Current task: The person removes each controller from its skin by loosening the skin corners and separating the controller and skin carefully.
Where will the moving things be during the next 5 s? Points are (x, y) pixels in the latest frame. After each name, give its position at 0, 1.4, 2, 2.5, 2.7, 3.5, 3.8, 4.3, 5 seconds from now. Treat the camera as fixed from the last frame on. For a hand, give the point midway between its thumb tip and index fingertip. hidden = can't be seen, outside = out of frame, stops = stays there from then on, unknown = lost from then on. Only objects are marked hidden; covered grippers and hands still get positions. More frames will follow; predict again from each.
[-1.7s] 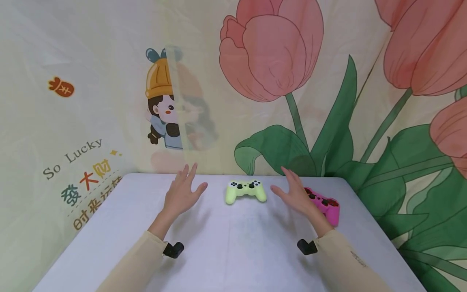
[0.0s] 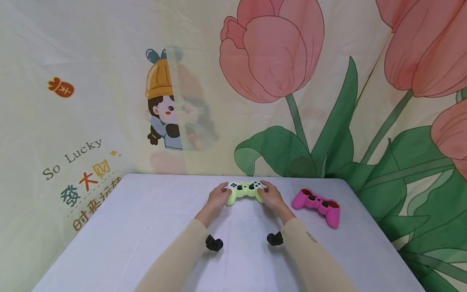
white game controller in light green silicone skin: (244, 191) (241, 194) (236, 198) (234, 205) (235, 208) (233, 219) (233, 220) (233, 223) (233, 227)
left hand: (227, 187) (223, 189) (218, 195) (217, 202) (217, 205) (215, 215) (215, 216) (218, 216) (222, 220)
right hand: (259, 185) (256, 191) (251, 197) (250, 204) (251, 207) (251, 219) (250, 219) (247, 216) (245, 220)

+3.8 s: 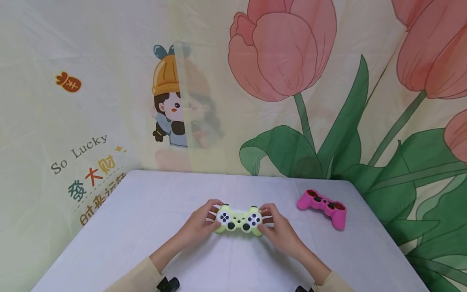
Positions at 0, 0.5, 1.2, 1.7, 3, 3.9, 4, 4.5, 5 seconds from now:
white game controller in light green silicone skin: (239, 220) (239, 223) (239, 227) (238, 230) (238, 235) (237, 238) stops
left hand: (220, 215) (223, 215) (227, 219) (227, 223) (225, 234) (224, 238) stops
right hand: (256, 219) (252, 216) (250, 220) (251, 225) (250, 234) (245, 240) (245, 241) (248, 241) (248, 231)

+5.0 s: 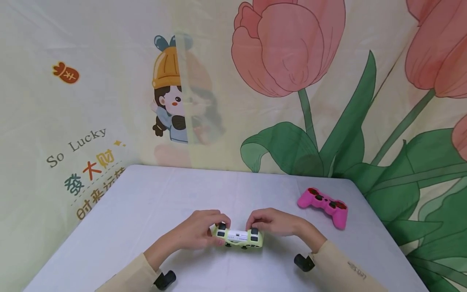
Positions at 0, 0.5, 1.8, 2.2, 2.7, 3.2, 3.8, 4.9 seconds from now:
white game controller in light green silicone skin: (239, 238) (238, 238) (239, 233) (240, 231) (240, 230) stops
left hand: (225, 238) (224, 239) (226, 231) (226, 230) (226, 228) (227, 224) stops
right hand: (249, 229) (248, 232) (254, 221) (258, 223) (261, 227) (260, 221) (254, 221) (256, 219)

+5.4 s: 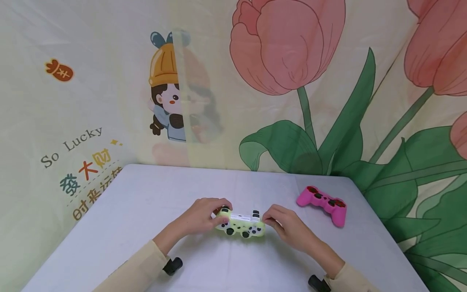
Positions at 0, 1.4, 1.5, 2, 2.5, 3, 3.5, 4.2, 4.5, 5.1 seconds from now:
right hand: (263, 224) (263, 222) (263, 222) (266, 228) (268, 235) (266, 228) (257, 216) (244, 216) (245, 219) (247, 225)

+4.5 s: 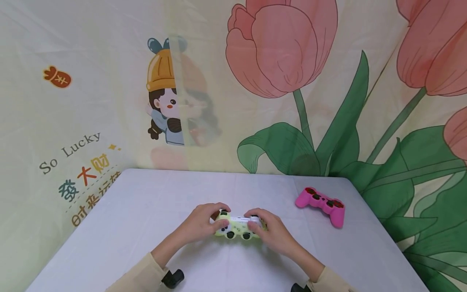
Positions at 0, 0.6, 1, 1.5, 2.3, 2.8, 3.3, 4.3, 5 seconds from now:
white game controller in light green silicone skin: (239, 225) (239, 231) (241, 233) (243, 237) (245, 242) (246, 245) (246, 245) (244, 241) (242, 234)
left hand: (228, 219) (231, 227) (233, 232) (231, 238) (230, 238) (230, 242) (229, 242) (226, 236) (218, 230)
right hand: (243, 221) (245, 227) (249, 229) (250, 236) (254, 242) (256, 247) (256, 247) (253, 240) (249, 229)

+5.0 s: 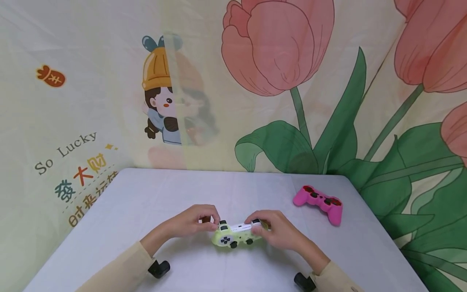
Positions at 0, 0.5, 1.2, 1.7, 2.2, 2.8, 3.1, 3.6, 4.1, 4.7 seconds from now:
left hand: (215, 229) (214, 223) (215, 218) (225, 218) (228, 225) (227, 225) (227, 225) (223, 221) (217, 223) (217, 224)
right hand: (246, 228) (244, 222) (244, 220) stops

